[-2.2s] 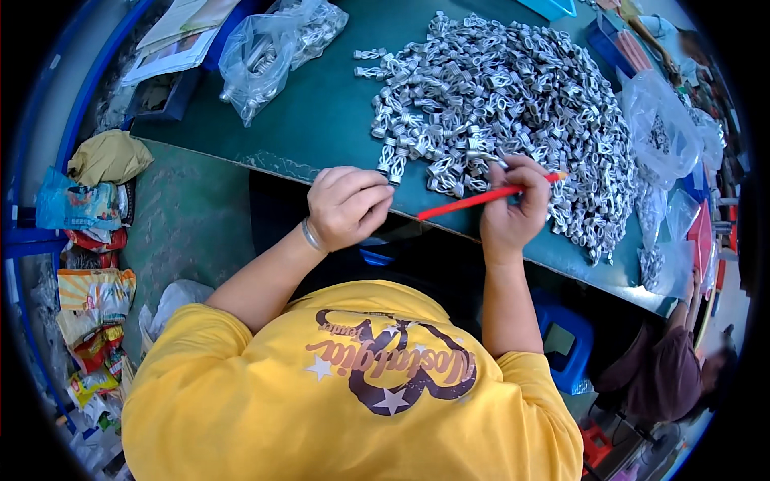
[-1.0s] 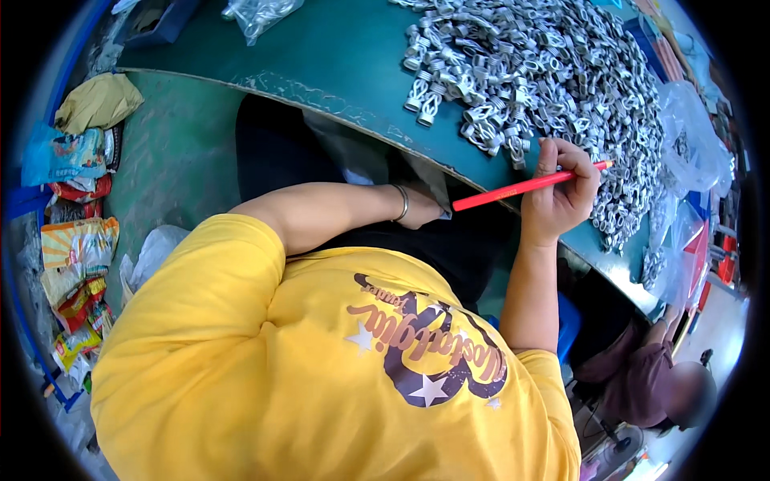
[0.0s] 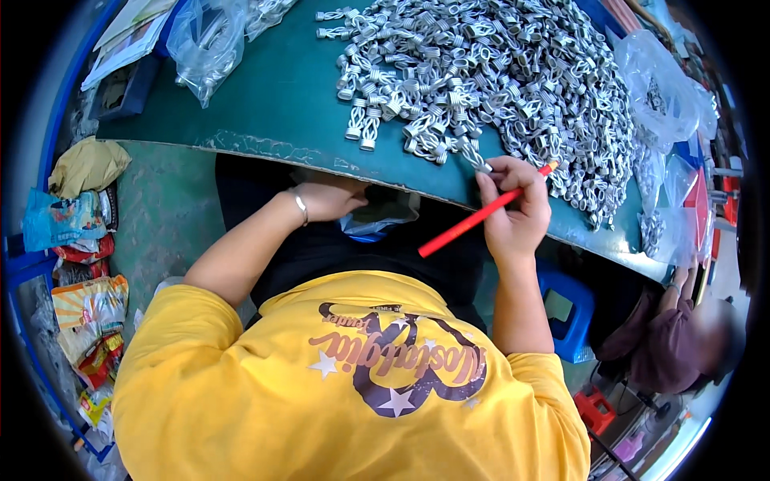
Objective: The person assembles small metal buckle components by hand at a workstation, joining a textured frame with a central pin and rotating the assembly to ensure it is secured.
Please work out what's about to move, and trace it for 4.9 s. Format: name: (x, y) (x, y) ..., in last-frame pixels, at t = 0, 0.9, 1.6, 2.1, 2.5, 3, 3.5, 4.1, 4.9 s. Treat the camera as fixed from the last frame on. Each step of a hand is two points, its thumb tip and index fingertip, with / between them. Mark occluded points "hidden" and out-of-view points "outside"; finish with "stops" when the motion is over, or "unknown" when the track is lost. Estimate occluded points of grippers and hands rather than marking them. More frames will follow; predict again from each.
red pencil-shaped tool: (487, 210) (460, 251) (463, 257) (459, 197) (478, 237) (467, 235) (456, 252) (477, 182) (498, 176)
silver openwork metal buckle: (476, 160) (403, 214) (391, 212) hidden hidden hidden hidden hidden hidden
silver openwork metal buckle: hidden (425, 151) (425, 151) (435, 146) (423, 178) (416, 187) (404, 206) hidden hidden
left hand: (359, 205)/(363, 191) (389, 221)/(394, 196) (370, 223)/(373, 197) (382, 212)/(390, 190) (407, 189)/(413, 160) (404, 200)/(409, 174) (396, 218)/(401, 198) (413, 309)/(438, 289) outside
right hand: (478, 177)/(502, 182) (424, 220)/(459, 214) (425, 220)/(472, 215) (444, 158)/(469, 168) (450, 187)/(486, 193) (433, 202)/(475, 199) (419, 219)/(476, 214) (442, 168)/(462, 175) (461, 168)/(482, 172)

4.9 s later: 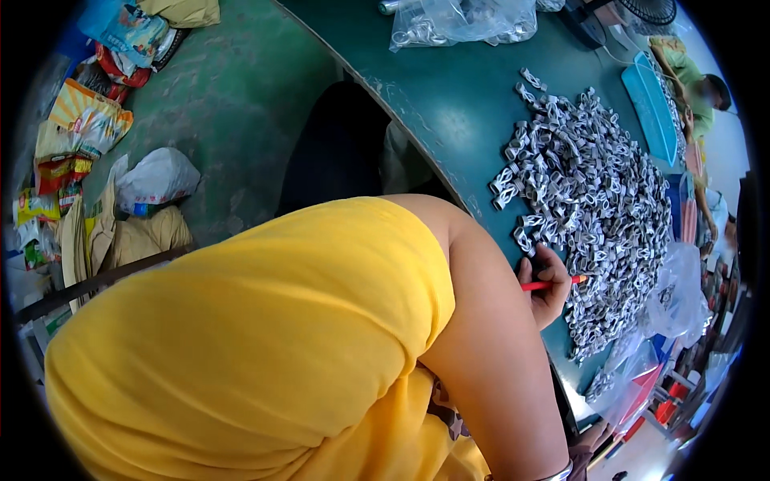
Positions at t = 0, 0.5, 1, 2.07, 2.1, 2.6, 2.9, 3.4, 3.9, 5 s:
red pencil-shaped tool: (547, 284) (537, 295) (522, 322) (498, 321) (497, 320) (513, 247) (515, 304) (508, 286) (522, 260) (670, 231)
silver openwork metal buckle: (525, 242) (533, 253) (520, 265) (494, 268) (481, 265) hidden hidden hidden hidden hidden
silver openwork metal buckle: (537, 221) (537, 221) (537, 221) (537, 221) (537, 221) (529, 217) (520, 241) (520, 238) (526, 224) (522, 221)
left hand: outside outside (484, 265)/(508, 239) (458, 263)/(474, 249) (453, 260)/(468, 247) (430, 242)/(444, 221) (472, 252)/(495, 217) (493, 229)/(510, 219) (499, 225)/(512, 215) (496, 226)/(505, 215)
right hand: (525, 260)/(539, 274) (537, 267)/(547, 283) (537, 273)/(544, 285) (479, 286)/(523, 306) (479, 285)/(520, 304) (520, 236)/(527, 231) (529, 250)/(541, 266) (517, 246)/(529, 265) (531, 230)/(545, 248) (683, 220)/(684, 242)

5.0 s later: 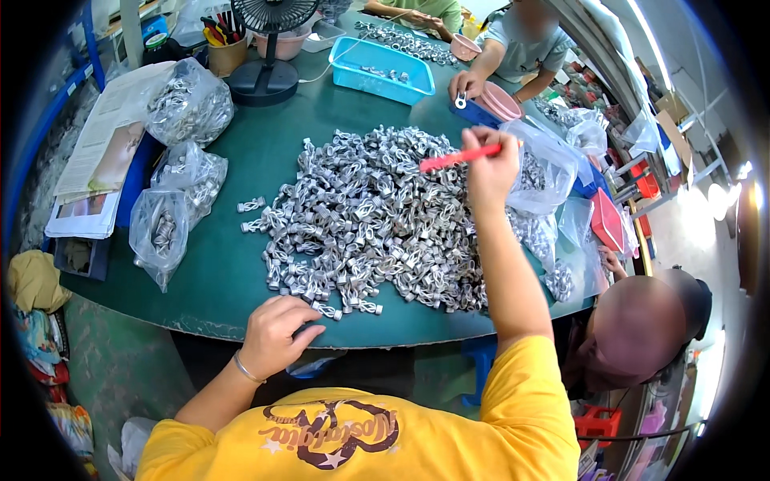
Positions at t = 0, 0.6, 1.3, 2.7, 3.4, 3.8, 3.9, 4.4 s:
red pencil-shaped tool: (462, 156) (459, 106) (461, 179) (364, 325) (366, 326) (365, 324) stops
forked metal bracket with eye hole: (461, 101) (465, 98) (450, 133) (309, 315) (313, 310) (313, 310) (311, 311) (308, 317)
right hand: (464, 134)/(484, 145) (456, 100)/(474, 101) (450, 152)/(476, 158) (337, 315)/(359, 311) (340, 313)/(361, 315) (335, 313)/(360, 312) stops

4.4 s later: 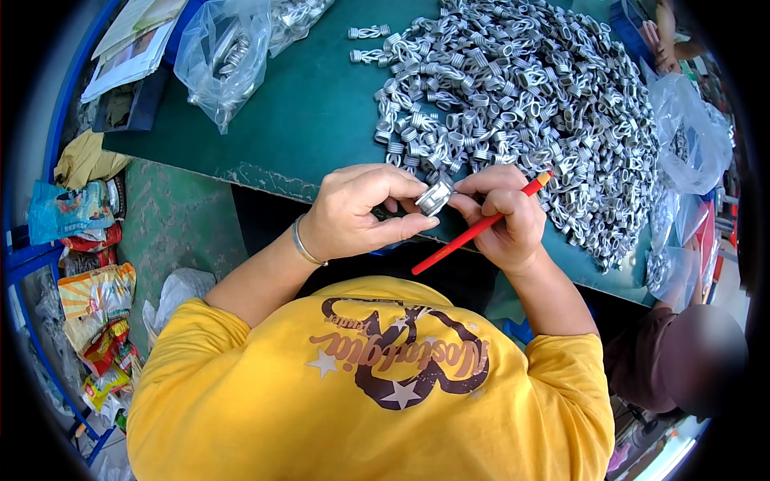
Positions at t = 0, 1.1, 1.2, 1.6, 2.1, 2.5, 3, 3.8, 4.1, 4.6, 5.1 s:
red pencil-shaped tool: (481, 225) (486, 226) (487, 226) (489, 223) (481, 219) (476, 225) (469, 233) (474, 229) (473, 229) (614, 178) (631, 189)
forked metal bracket with eye hole: (434, 197) (441, 193) (441, 193) (448, 186) (444, 186) (443, 191) (438, 197) (435, 190) (435, 191) (623, 106) (641, 118)
left hand: (426, 222)/(423, 189) (421, 215)/(422, 191) (421, 214)/(425, 189) (420, 200)/(425, 176) (423, 201)/(427, 176) (426, 207)/(430, 176) (427, 212)/(423, 190) (425, 210)/(424, 181) (422, 209)/(426, 181) (411, 193)/(412, 178) (404, 189)/(404, 181)
right hand: (448, 198)/(484, 204) (450, 196)/(491, 204) (451, 197)/(490, 205) (452, 198)/(494, 200) (448, 194)/(488, 197) (449, 196)/(481, 198) (447, 200)/(471, 205) (449, 195)/(482, 204) (447, 197)/(482, 202) (610, 126)/(643, 164) (636, 137)/(663, 176)

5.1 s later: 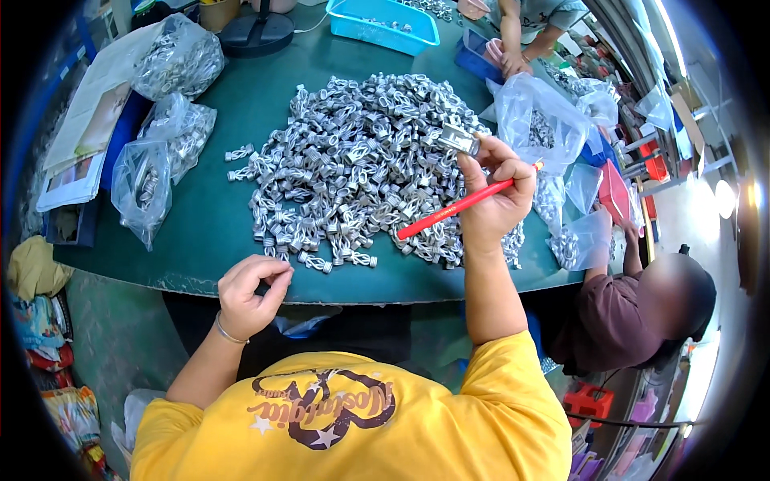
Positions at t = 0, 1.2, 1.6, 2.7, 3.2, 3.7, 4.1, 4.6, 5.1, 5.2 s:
forked metal bracket with eye hole: (458, 141) (438, 139) (430, 143) (433, 143) (434, 141) (435, 143) (440, 141) (441, 148) stops
right hand: (458, 159)/(497, 175) (446, 149)/(478, 160) (441, 150)/(471, 160) (444, 148)/(472, 157) (442, 150)/(474, 159) (446, 151)/(477, 162) (454, 149)/(484, 160) (455, 151)/(484, 160) stops

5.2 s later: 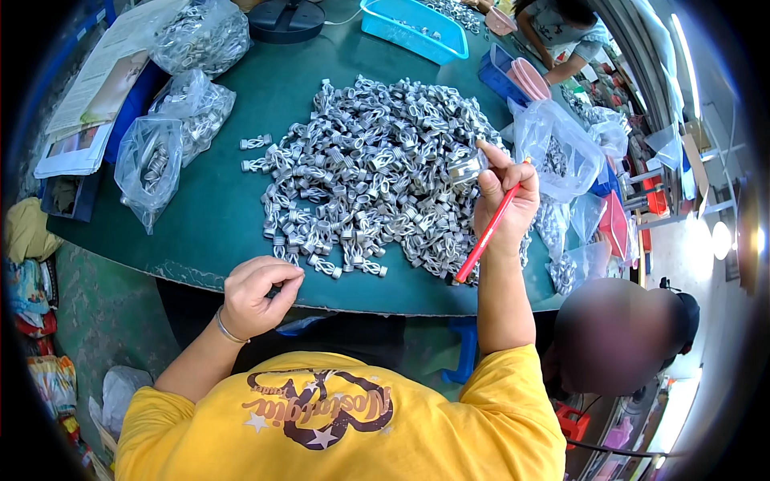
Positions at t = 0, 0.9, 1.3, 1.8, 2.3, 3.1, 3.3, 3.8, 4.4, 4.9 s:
red pencil-shaped tool: (491, 224) (516, 164) (530, 156) (523, 155) (499, 161) (488, 155) (487, 161) (490, 170) (490, 168) (488, 161)
forked metal bracket with eye hole: (466, 170) (497, 120) (507, 124) (508, 125) (495, 127) stops
right hand: (480, 173)/(506, 183) (515, 121)/(526, 136) (528, 124)/(536, 137) (527, 127)/(539, 142) (497, 139)/(515, 147) (490, 135)/(507, 141) (490, 136)/(508, 143) stops

